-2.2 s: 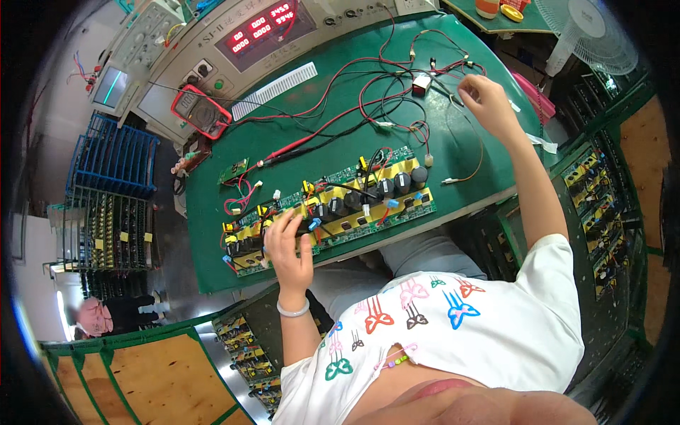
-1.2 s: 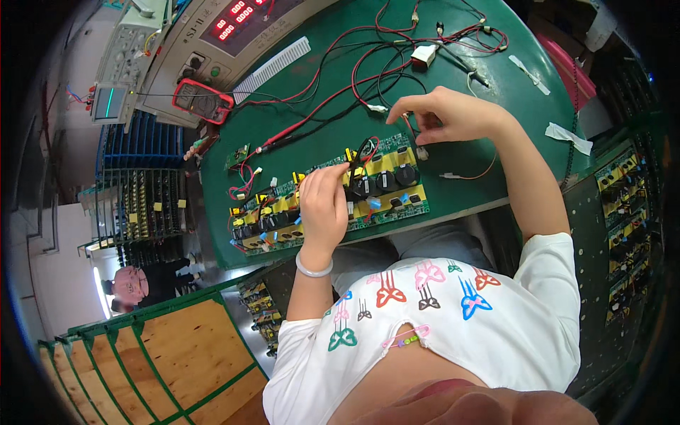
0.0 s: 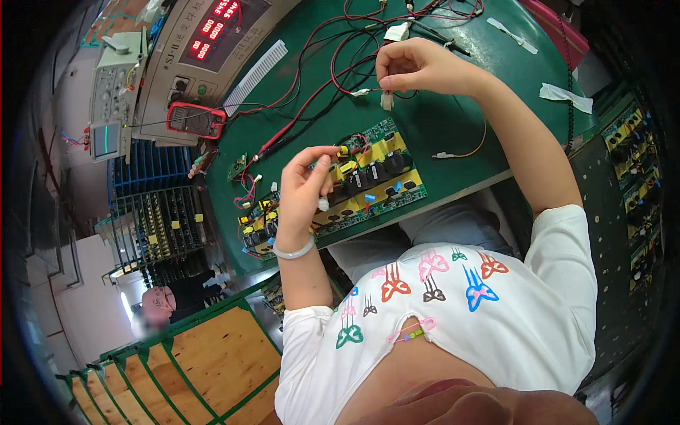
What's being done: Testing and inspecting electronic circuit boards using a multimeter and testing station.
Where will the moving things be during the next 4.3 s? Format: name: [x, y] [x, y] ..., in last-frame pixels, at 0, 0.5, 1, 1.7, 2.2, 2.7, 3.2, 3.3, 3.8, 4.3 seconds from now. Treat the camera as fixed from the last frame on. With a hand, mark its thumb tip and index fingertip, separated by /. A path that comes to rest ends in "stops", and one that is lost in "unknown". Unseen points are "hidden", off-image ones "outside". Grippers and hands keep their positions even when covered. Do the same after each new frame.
white connector on red and black test lead: [387, 101] [385, 98] [395, 91] [386, 75] [385, 72] [386, 72] [386, 74] [386, 74] [382, 76] [379, 86]
black circuit board cable with white plug: [323, 204] [361, 142] [379, 96] [371, 96] [374, 91] [375, 90] [374, 89] [372, 89] [367, 88] [365, 96]
left hand: [331, 161]/[338, 152] [346, 173]/[346, 134] [377, 121]/[370, 95] [375, 106]/[363, 101] [375, 101]/[368, 98] [375, 98]/[369, 98] [371, 94]/[369, 95] [371, 94]/[368, 95] [367, 93]/[364, 93] [368, 99]/[361, 99]
right hand: [383, 85]/[385, 85] [379, 84]/[383, 83] [377, 82]/[376, 73] [370, 60]/[377, 60] [368, 62]/[380, 56] [368, 60]/[380, 55] [365, 61]/[378, 57] [365, 61]/[378, 57] [365, 66]/[373, 65] [364, 79]/[372, 78]

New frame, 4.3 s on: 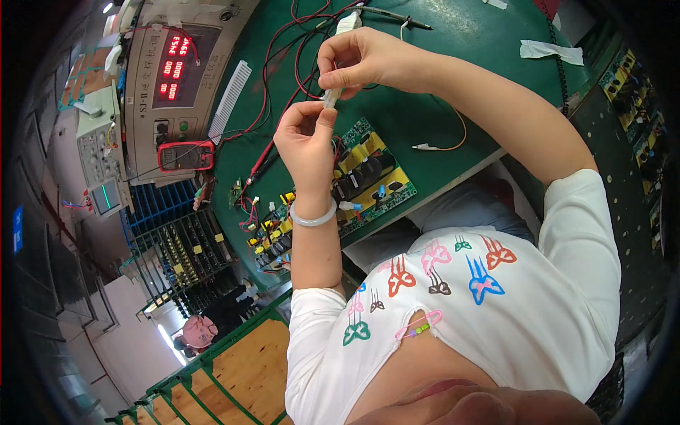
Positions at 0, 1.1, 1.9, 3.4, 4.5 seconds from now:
white connector on red and black test lead: [334, 93] [363, 74] [361, 77] [358, 80] [383, 122]
black circuit board cable with white plug: [329, 103] [366, 79] [366, 80] [364, 83] [385, 123]
small green indicator board with pink wires: [235, 194] [235, 195] [237, 212] [251, 203] [254, 198]
left hand: [332, 105]/[327, 106] [259, 203]/[255, 201] [306, 168]/[302, 165] [326, 172]/[321, 174] [352, 164]/[345, 159]
right hand: [318, 89]/[329, 84] [377, 38]/[371, 31] [377, 34]/[374, 28] [377, 35]/[373, 29] outside

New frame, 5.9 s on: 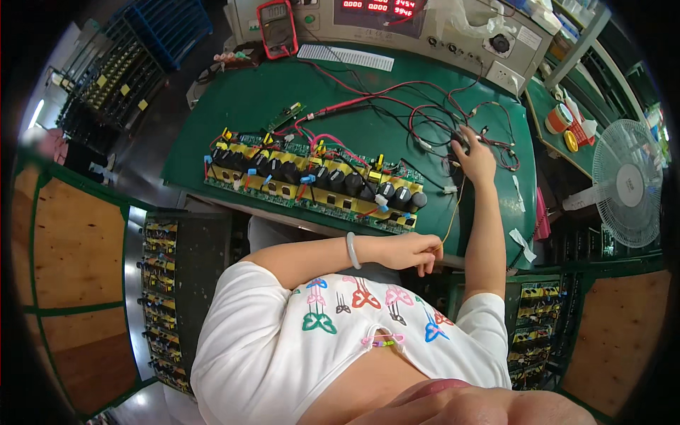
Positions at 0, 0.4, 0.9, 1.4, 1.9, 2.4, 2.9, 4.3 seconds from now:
gray oscilloscope probe: hidden hidden [472, 215] [442, 245] [432, 244] [420, 248] stops
yellow ground wire with clip: [453, 220] [453, 219] [428, 273] [364, 271] [353, 270] [353, 271] [352, 274] [344, 266]
left hand: [435, 256]/[438, 258] [430, 253]/[434, 256] [379, 238]/[390, 236] [364, 232]/[374, 226] [361, 235]/[371, 231] [363, 235]/[369, 231] [358, 234]/[369, 229] [348, 233]/[347, 224]
right hand: [456, 143]/[464, 130] [468, 139]/[478, 133] [486, 183]/[465, 203] [417, 233]/[419, 234] [406, 239]/[410, 234] [397, 239]/[402, 231] stops

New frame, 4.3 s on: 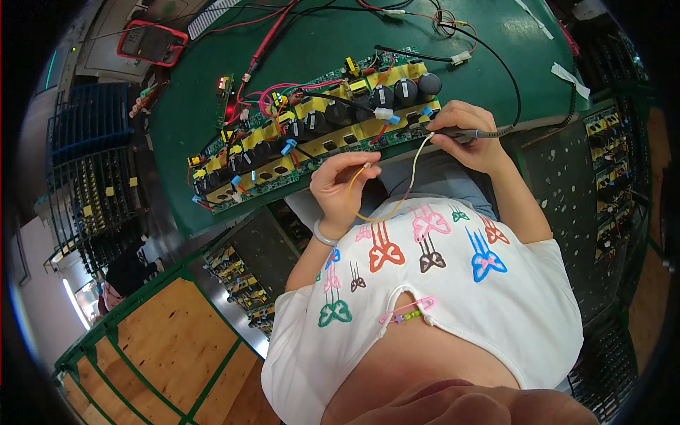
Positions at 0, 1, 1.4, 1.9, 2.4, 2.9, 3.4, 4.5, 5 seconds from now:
gray oscilloscope probe: [463, 134] [464, 136] [461, 139] [457, 141] [462, 139] [484, 131] [483, 135] [495, 105] [413, 4]
yellow ground wire with clip: [389, 215] [403, 206] [403, 208] [406, 207] [419, 196] [424, 196] [416, 205] [438, 181] [385, 86]
left hand: [372, 168]/[365, 159] [393, 151]/[390, 144] [394, 150]/[392, 143] [396, 150]/[392, 143] [403, 149]/[396, 141] [399, 148]/[394, 141] [396, 148]/[393, 142] [402, 148]/[397, 141] [395, 151]/[392, 145]
right hand: [432, 138]/[434, 127] [432, 140]/[433, 128] [430, 142]/[431, 130] [430, 141]/[432, 132] [431, 138]/[435, 129] [455, 130]/[460, 123] [453, 135]/[457, 125] [467, 100]/[467, 99] [392, 11]/[403, 21]

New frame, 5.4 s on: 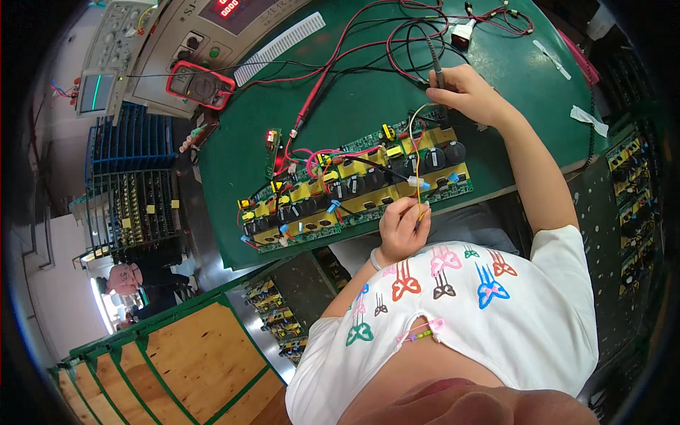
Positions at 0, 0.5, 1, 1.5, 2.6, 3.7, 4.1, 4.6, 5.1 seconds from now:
gray oscilloscope probe: [440, 81] [440, 81] [447, 82] [447, 82] [436, 90] [442, 80] [477, 62] hidden hidden
yellow ground wire with clip: [416, 157] [418, 159] [419, 156] [417, 154] [404, 159] [403, 157] [458, 145] [471, 148] [512, 145]
left hand: [427, 209]/[424, 205] [428, 209]/[426, 204] [433, 206]/[428, 201] [433, 207]/[428, 201] [430, 207]/[428, 204] [432, 207]/[427, 201] [430, 206]/[426, 201] [446, 211]/[445, 207] [497, 191]/[495, 187]
right hand: [428, 93]/[439, 96] [428, 93]/[442, 97] [432, 89]/[446, 93] [433, 89]/[448, 94] [420, 107]/[427, 107] [432, 88]/[436, 93] [475, 39]/[477, 40] [453, 42]/[457, 22] [462, 38]/[469, 23]

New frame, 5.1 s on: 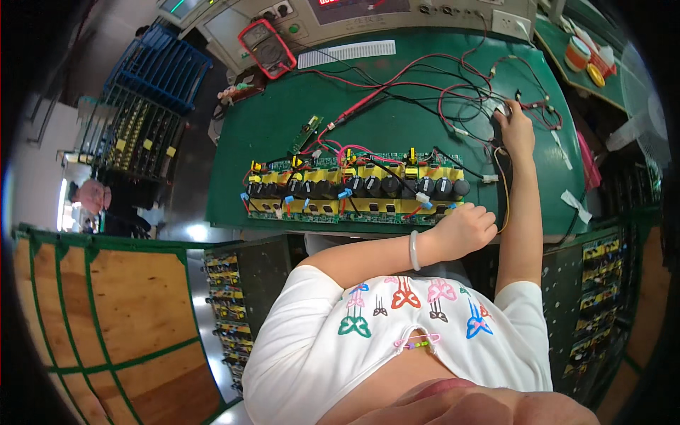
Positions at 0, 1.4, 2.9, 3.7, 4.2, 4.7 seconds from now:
left hand: [481, 238]/[481, 233] [401, 159]/[408, 148] [318, 151]/[318, 154] [342, 163]/[344, 162] stops
right hand: [496, 111]/[507, 101] [446, 154]/[441, 145] [446, 158]/[445, 153] stops

